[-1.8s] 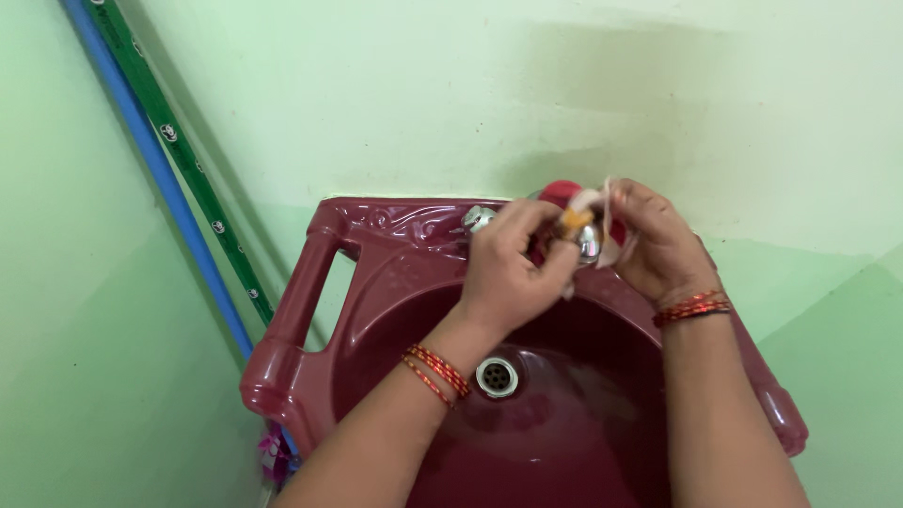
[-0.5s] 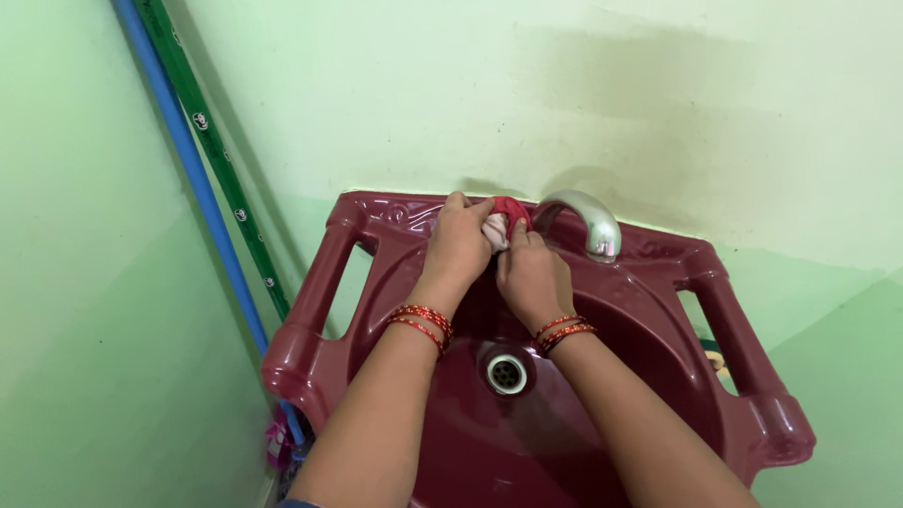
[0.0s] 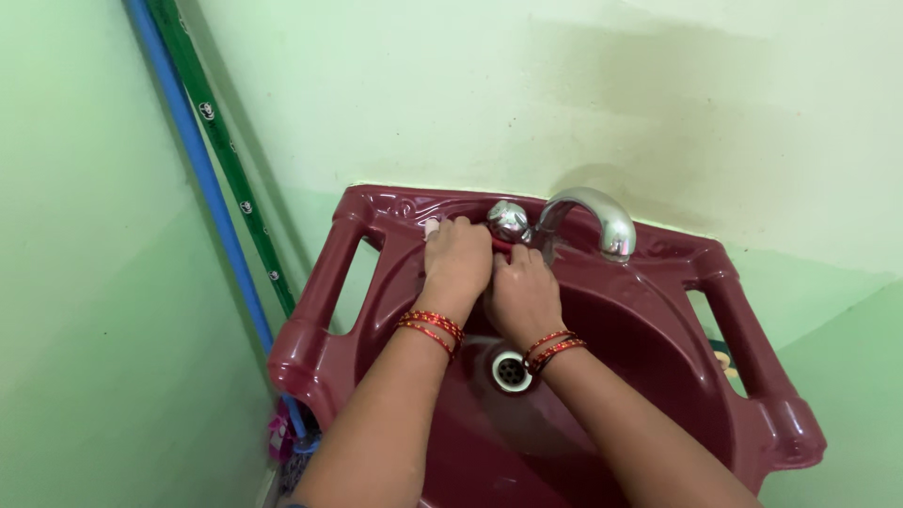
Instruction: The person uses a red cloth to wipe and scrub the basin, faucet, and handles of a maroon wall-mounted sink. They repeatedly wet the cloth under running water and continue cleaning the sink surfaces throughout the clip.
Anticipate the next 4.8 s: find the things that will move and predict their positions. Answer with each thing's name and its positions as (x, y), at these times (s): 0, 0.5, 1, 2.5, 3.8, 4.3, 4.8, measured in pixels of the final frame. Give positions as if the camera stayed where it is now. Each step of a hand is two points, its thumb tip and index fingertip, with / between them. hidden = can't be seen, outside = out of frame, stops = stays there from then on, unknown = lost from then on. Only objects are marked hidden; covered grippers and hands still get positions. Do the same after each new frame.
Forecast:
red and white cloth: (494, 243) (468, 233) (518, 261) (451, 234) (372, 296) (346, 440) outside
left hand: (481, 250)/(475, 246) (460, 248)/(446, 241) (485, 270)/(490, 262) (432, 244)/(428, 238) (349, 328)/(351, 320) (333, 484)/(336, 471) outside
right hand: (491, 282)/(497, 267) (469, 285)/(470, 242) (536, 272)/(547, 271) (464, 266)/(456, 232) (384, 316)/(376, 292) (366, 456)/(347, 444) outside

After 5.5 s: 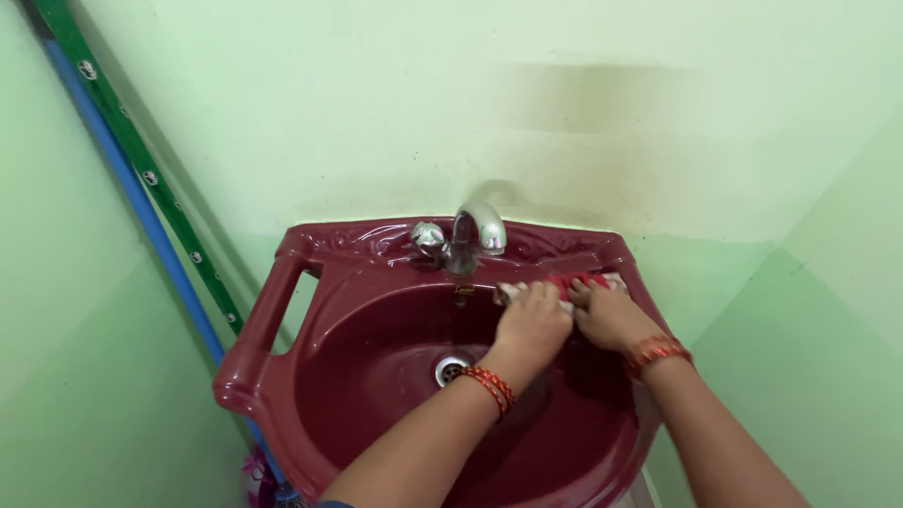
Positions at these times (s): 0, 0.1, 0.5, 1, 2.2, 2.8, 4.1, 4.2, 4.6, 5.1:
red and white cloth: (564, 289) (545, 272) (513, 260) (505, 279) (472, 384) (475, 310) (451, 372) (460, 381) (465, 381) (463, 327)
left hand: (552, 320)/(549, 315) (532, 293)/(529, 288) (496, 282)/(500, 256) (495, 289)/(488, 283) (445, 330)/(440, 325) (447, 288)/(443, 284) (432, 365)/(428, 359) (435, 369)/(430, 362) (433, 364)/(425, 351) (439, 303)/(441, 293)
right hand: (578, 307)/(568, 291) (550, 284)/(551, 275) (520, 264)/(531, 260) (505, 295)/(517, 282) (452, 374)/(450, 351) (475, 301)/(478, 284) (449, 376)/(456, 353) (450, 381)/(455, 356) (457, 358)/(460, 344) (457, 301)/(464, 289)

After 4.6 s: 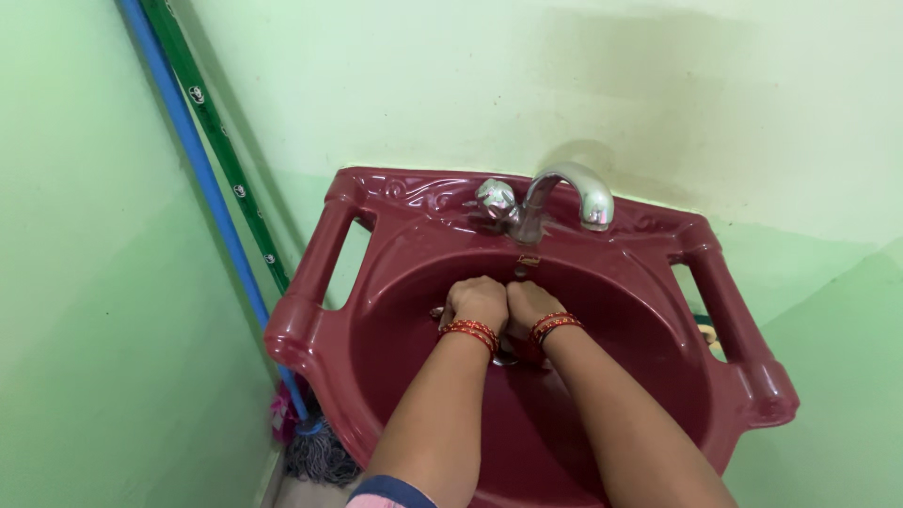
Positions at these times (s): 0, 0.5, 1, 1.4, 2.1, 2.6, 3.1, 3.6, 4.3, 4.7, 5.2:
red and white cloth: (516, 349) (527, 293) (529, 238) (505, 238) (547, 232) (519, 239) (528, 249) (530, 246) (524, 243) (525, 250) (514, 308)
left hand: (486, 327)/(477, 313) (504, 264)/(505, 253) (501, 245)/(501, 229) (484, 242)/(480, 238) (533, 264)/(532, 262) (497, 242)/(494, 241) (497, 251)/(494, 224) (507, 256)/(498, 233) (491, 243)/(485, 233) (499, 260)/(496, 234) (500, 268)/(500, 268)
right hand: (509, 323)/(512, 309) (523, 264)/(532, 252) (533, 257)/(535, 237) (510, 261)/(507, 241) (541, 248)/(555, 206) (522, 259)/(535, 231) (537, 269)/(544, 242) (536, 266)/(547, 243) (533, 265)/(538, 243) (528, 269)/(539, 237) (530, 269)/(530, 273)

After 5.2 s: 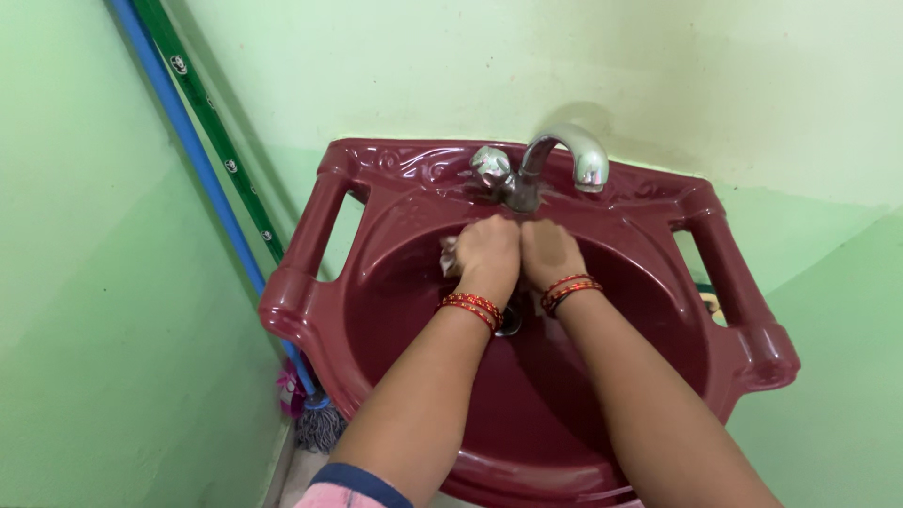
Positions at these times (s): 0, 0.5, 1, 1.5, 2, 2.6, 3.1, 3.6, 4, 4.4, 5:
red and white cloth: (514, 282) (506, 323) (506, 342) (500, 312) (525, 371) (466, 331) (452, 205) (458, 196) (446, 188) (408, 220) (360, 346)
left hand: (498, 242)/(499, 242) (485, 295)/(480, 283) (473, 318)/(455, 317) (481, 281)/(478, 275) (494, 313)/(479, 313) (466, 209)/(465, 209) (458, 225)/(444, 222) (437, 212)/(431, 191) (415, 205)/(417, 200) (376, 256)/(379, 249) (372, 399)/(366, 346)
right hand: (529, 243)/(530, 247) (507, 315)/(506, 297) (476, 319)/(477, 309) (506, 297)/(506, 290) (506, 362)/(512, 353) (442, 265)/(441, 262) (448, 250)/(467, 200) (457, 214)/(484, 190) (433, 209)/(458, 182) (398, 253)/(409, 218) (388, 358)/(378, 366)

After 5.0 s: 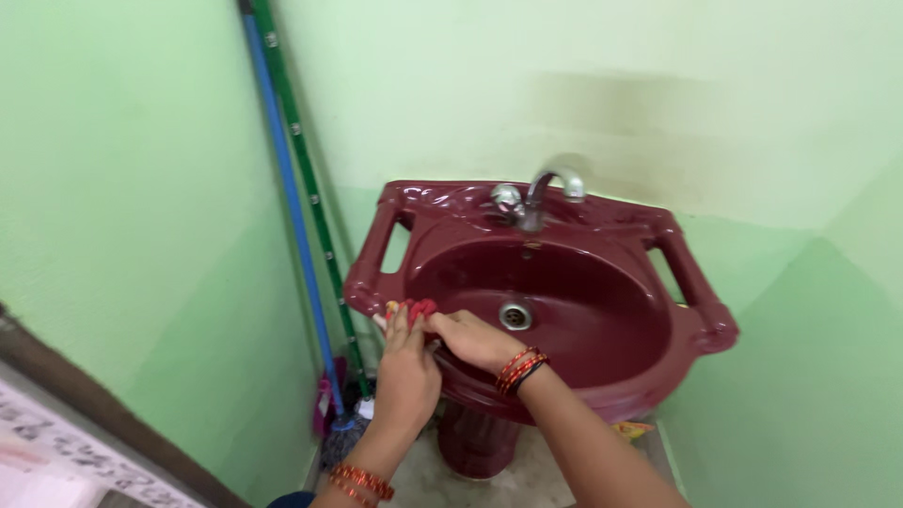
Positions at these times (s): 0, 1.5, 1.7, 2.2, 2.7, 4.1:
red and white cloth: (413, 312) (662, 257) (655, 237) (648, 221) (633, 233) (597, 232)
left hand: (423, 345)/(419, 310) (654, 293)/(651, 270) (644, 262)/(638, 247) (633, 244)/(635, 235) (613, 264)/(615, 264) (575, 254)/(575, 253)
right hand: (433, 319)/(422, 333) (663, 268)/(670, 266) (656, 248)/(667, 245) (641, 236)/(653, 222) (625, 254)/(623, 243) (588, 250)/(590, 240)

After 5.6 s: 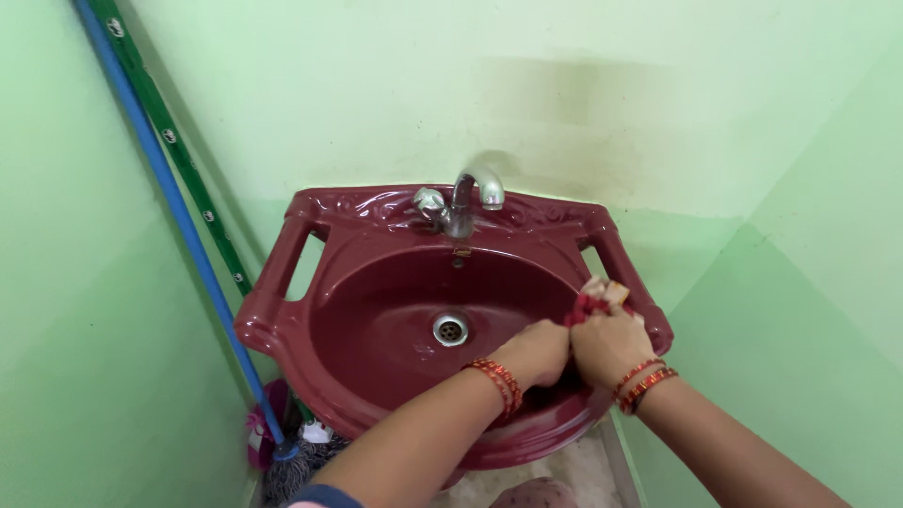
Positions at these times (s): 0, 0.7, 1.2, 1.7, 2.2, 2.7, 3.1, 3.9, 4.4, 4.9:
red and white cloth: (593, 303) (477, 311) (383, 312) (438, 230) (428, 228) (406, 221) (430, 235) (454, 230) (446, 239) (455, 230)
left hand: (554, 362)/(561, 355) (458, 346)/(453, 340) (403, 311)/(381, 313) (421, 247)/(414, 230) (420, 241)/(411, 240) (400, 230)/(386, 209) (424, 251)/(416, 233) (438, 238)/(431, 223) (441, 223)/(451, 239) (448, 221)/(448, 245)
right hand: (591, 353)/(596, 356) (486, 338)/(476, 330) (416, 304)/(421, 303) (455, 234)/(459, 239) (435, 247)/(445, 243) (411, 258)/(425, 217) (452, 247)/(450, 239) (468, 243)/(469, 223) (448, 218)/(456, 231) (468, 220)/(483, 209)

